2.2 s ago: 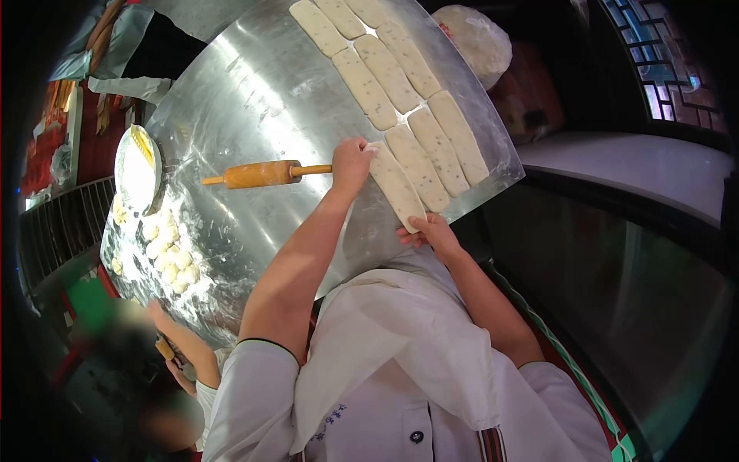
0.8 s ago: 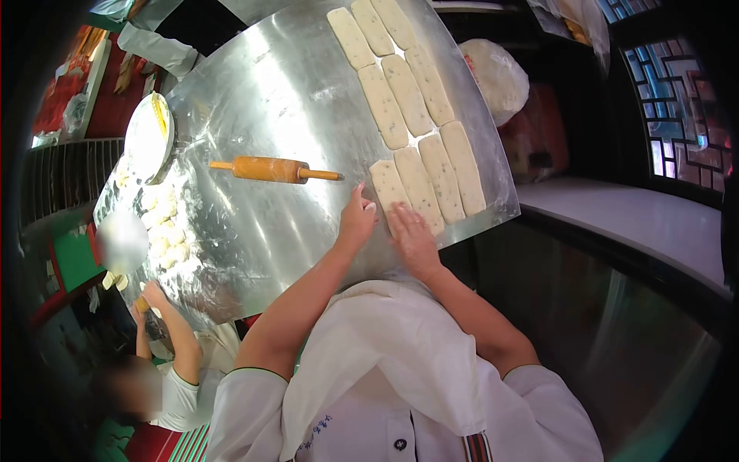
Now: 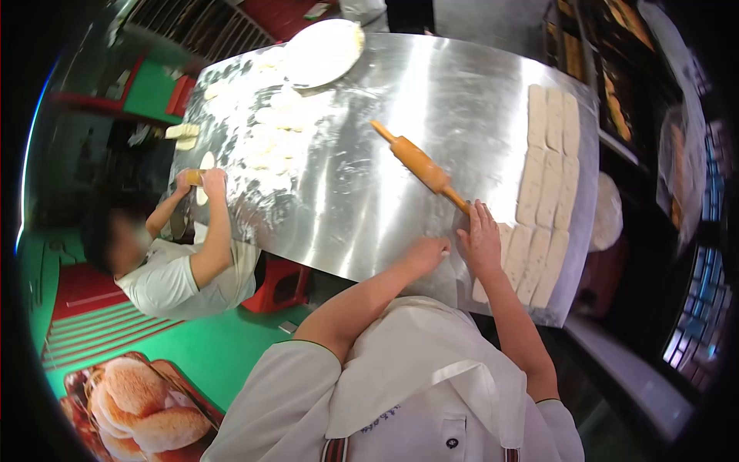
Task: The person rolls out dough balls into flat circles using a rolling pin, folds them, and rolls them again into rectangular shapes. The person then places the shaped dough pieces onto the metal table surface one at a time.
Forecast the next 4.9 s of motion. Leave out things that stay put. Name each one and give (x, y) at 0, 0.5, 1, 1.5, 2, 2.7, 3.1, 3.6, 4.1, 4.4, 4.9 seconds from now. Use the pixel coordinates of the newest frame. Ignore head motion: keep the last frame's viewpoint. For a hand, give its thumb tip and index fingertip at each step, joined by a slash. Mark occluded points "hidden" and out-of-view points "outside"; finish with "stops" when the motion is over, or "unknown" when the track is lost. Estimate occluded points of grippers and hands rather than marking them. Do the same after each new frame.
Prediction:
wooden rolling pin: (419, 164) (423, 167) (426, 169) (420, 170) (418, 172) (411, 186) (421, 208) (405, 194) (370, 208) (368, 225) (370, 241)
piece of dough: hidden (274, 164) (258, 183) (292, 195) (325, 198) (356, 224) (357, 226) (359, 226) (358, 220) stops
left hand: (440, 253)/(439, 249) (280, 170)/(264, 160) (264, 182)/(254, 180) (301, 200)/(290, 186) (334, 205)/(323, 187) (379, 222)/(369, 197) (383, 220)/(378, 190) (364, 211)/(362, 192) (332, 195)/(330, 199) (331, 200)/(329, 210) (362, 213)/(356, 207)
right hand: (460, 233)/(474, 206) (437, 211)/(446, 208) (438, 210)/(450, 210) (435, 211)/(446, 207) (435, 208)/(446, 205) (438, 221)/(442, 219) (436, 243)/(453, 236) (417, 221)/(439, 216) (398, 189)/(408, 197) (403, 208)/(413, 221) (400, 231)/(412, 242)

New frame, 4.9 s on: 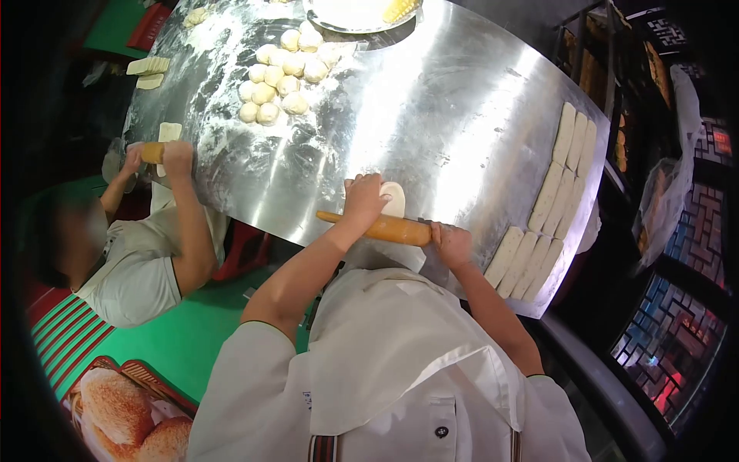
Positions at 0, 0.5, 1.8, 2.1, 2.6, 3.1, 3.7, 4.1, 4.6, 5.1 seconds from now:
wooden rolling pin: (393, 230) (444, 203) (403, 234) (407, 178) (409, 182) (407, 232) (451, 204) (452, 204) (452, 206) (445, 204)
piece of dough: (388, 202) (314, 156) (402, 192) (402, 192) (402, 192) (396, 201) (346, 151) (313, 136) (288, 179) (342, 86)
left hand: (389, 199)/(382, 190) (305, 157)/(303, 156) (357, 206)/(354, 202) (373, 143)/(361, 158) (376, 145)/(365, 157) (383, 186)/(375, 180) (336, 143)/(337, 136) (294, 135)/(295, 133) (305, 205)/(301, 189) (349, 101)/(349, 99)
right hand: (431, 226)/(436, 235) (474, 226)/(463, 246) (445, 243)/(447, 252) (455, 160)/(458, 175) (456, 163)/(459, 178) (447, 234)/(450, 245) (473, 231)/(468, 245) (470, 238)/(474, 229) (475, 231)/(472, 243) (463, 240)/(468, 234)

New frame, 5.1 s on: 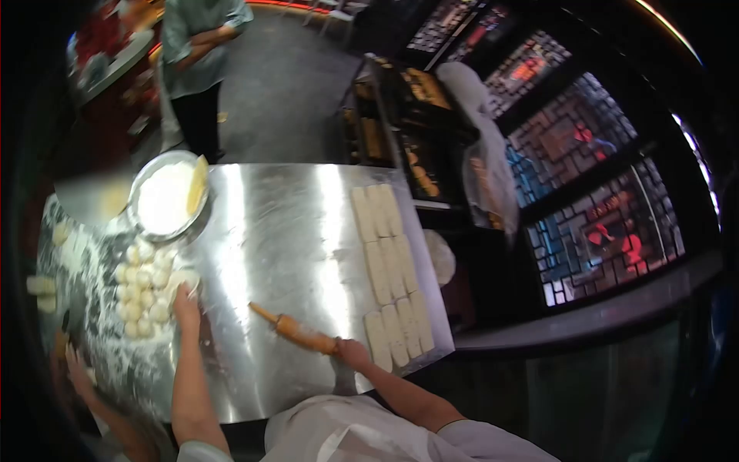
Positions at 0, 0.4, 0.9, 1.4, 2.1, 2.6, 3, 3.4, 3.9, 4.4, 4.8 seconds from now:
wooden rolling pin: (305, 334) (308, 324) (306, 325) (306, 326) (314, 326) (313, 322) (312, 320) (309, 324) (268, 340) (284, 366) (294, 368)
piece of dough: (182, 285) (274, 352) (274, 353) (274, 353) (274, 353) (273, 352) (193, 334) (244, 333) (255, 326) (255, 326) (247, 344)
left hand: (193, 295)/(192, 293) (280, 380)/(280, 375) (194, 295)/(190, 280) (165, 230)/(159, 228) (191, 247)/(186, 254) (264, 341)/(255, 329) (186, 336)/(175, 333) (263, 356)/(261, 347) (229, 330)/(228, 342) (248, 358)/(246, 362) (238, 348)/(231, 350)
right hand: (336, 350)/(338, 343) (337, 346)/(339, 343) (334, 342)/(336, 341) (335, 349)/(338, 340) (340, 345)/(342, 340) (342, 346)/(343, 334) (340, 343)/(342, 341) (343, 329)/(345, 347) (296, 315)/(307, 325) (311, 349)/(318, 354) (323, 353)/(332, 359)

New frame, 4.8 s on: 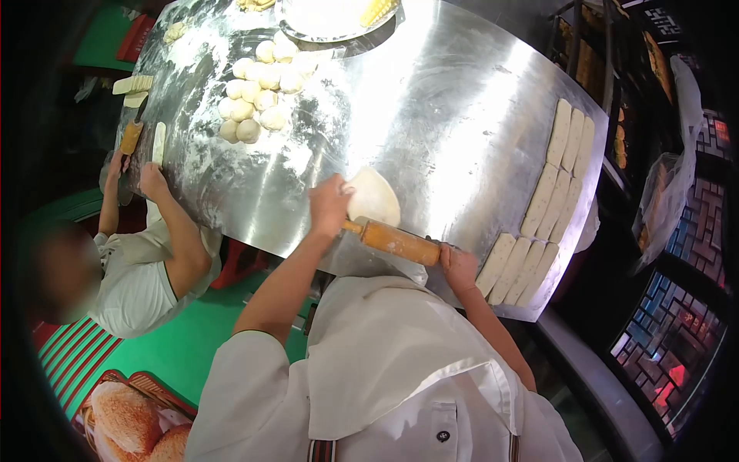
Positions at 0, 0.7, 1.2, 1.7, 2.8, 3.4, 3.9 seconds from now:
wooden rolling pin: (400, 243) (443, 205) (444, 206) (439, 205) (391, 233) (429, 229) (428, 221)
piece of dough: (372, 200) (403, 215) (402, 220) (394, 215) (391, 197) (315, 104) (397, 197)
left hand: (353, 193)/(343, 191) (372, 233)/(385, 221) (405, 203)/(402, 166) (396, 224)/(402, 199) (381, 180)/(377, 175) (301, 120)/(299, 118) (380, 242)/(382, 233)
right hand: (441, 247)/(443, 257) (455, 243)/(455, 242) (452, 247)/(456, 244) (464, 238)/(462, 245) (435, 232)/(440, 244) (463, 254)/(458, 267) (471, 243)/(468, 257)

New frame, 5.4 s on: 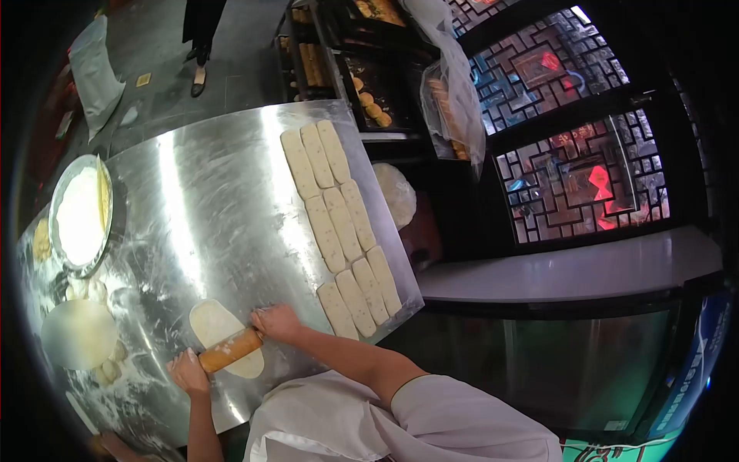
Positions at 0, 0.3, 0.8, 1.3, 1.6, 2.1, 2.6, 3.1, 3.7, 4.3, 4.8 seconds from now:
wooden rolling pin: (230, 350) (200, 299) (233, 360) (236, 345) (205, 290) (271, 372) (194, 295) (249, 371) (214, 321) (266, 379) (257, 274)
left hand: (189, 351)/(190, 357) (152, 288)/(152, 299) (197, 369)/(195, 371) (200, 353)/(202, 360) (159, 283)/(162, 293) (239, 388)/(239, 390) (151, 296)/(153, 305) (221, 389)/(221, 392) (173, 324)/(175, 334) (238, 396)/(239, 402) (181, 308)/(176, 305)
right hand: (255, 316)/(262, 320) (220, 244)/(230, 255) (257, 333)/(266, 335) (259, 311)/(269, 316) (223, 242)/(237, 248) (292, 342)/(300, 343) (206, 242)/(223, 250) (266, 341)/(278, 343) (231, 280)/(245, 286) (279, 345)/(291, 345) (286, 295)/(290, 314)

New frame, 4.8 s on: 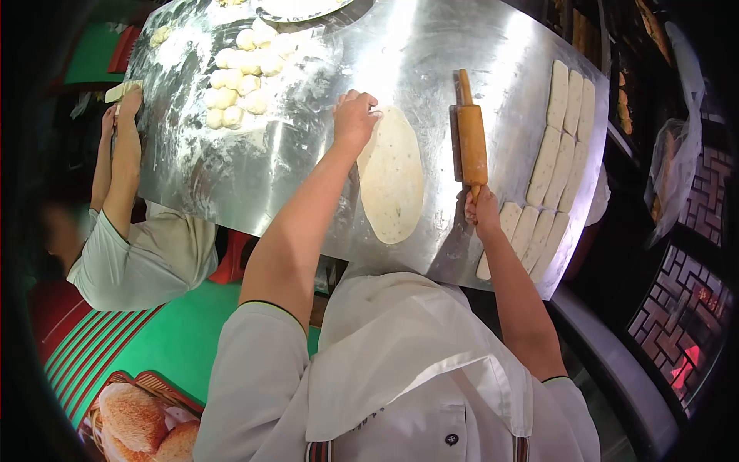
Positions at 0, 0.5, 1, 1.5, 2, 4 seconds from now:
piece of dough: (390, 174) (394, 197) (391, 200) (395, 185) stops
left hand: (374, 112)/(371, 105) (389, 203)/(392, 197) (384, 239)/(385, 233) (383, 187)/(381, 185) (381, 215)/(381, 205) (402, 237)/(411, 216)

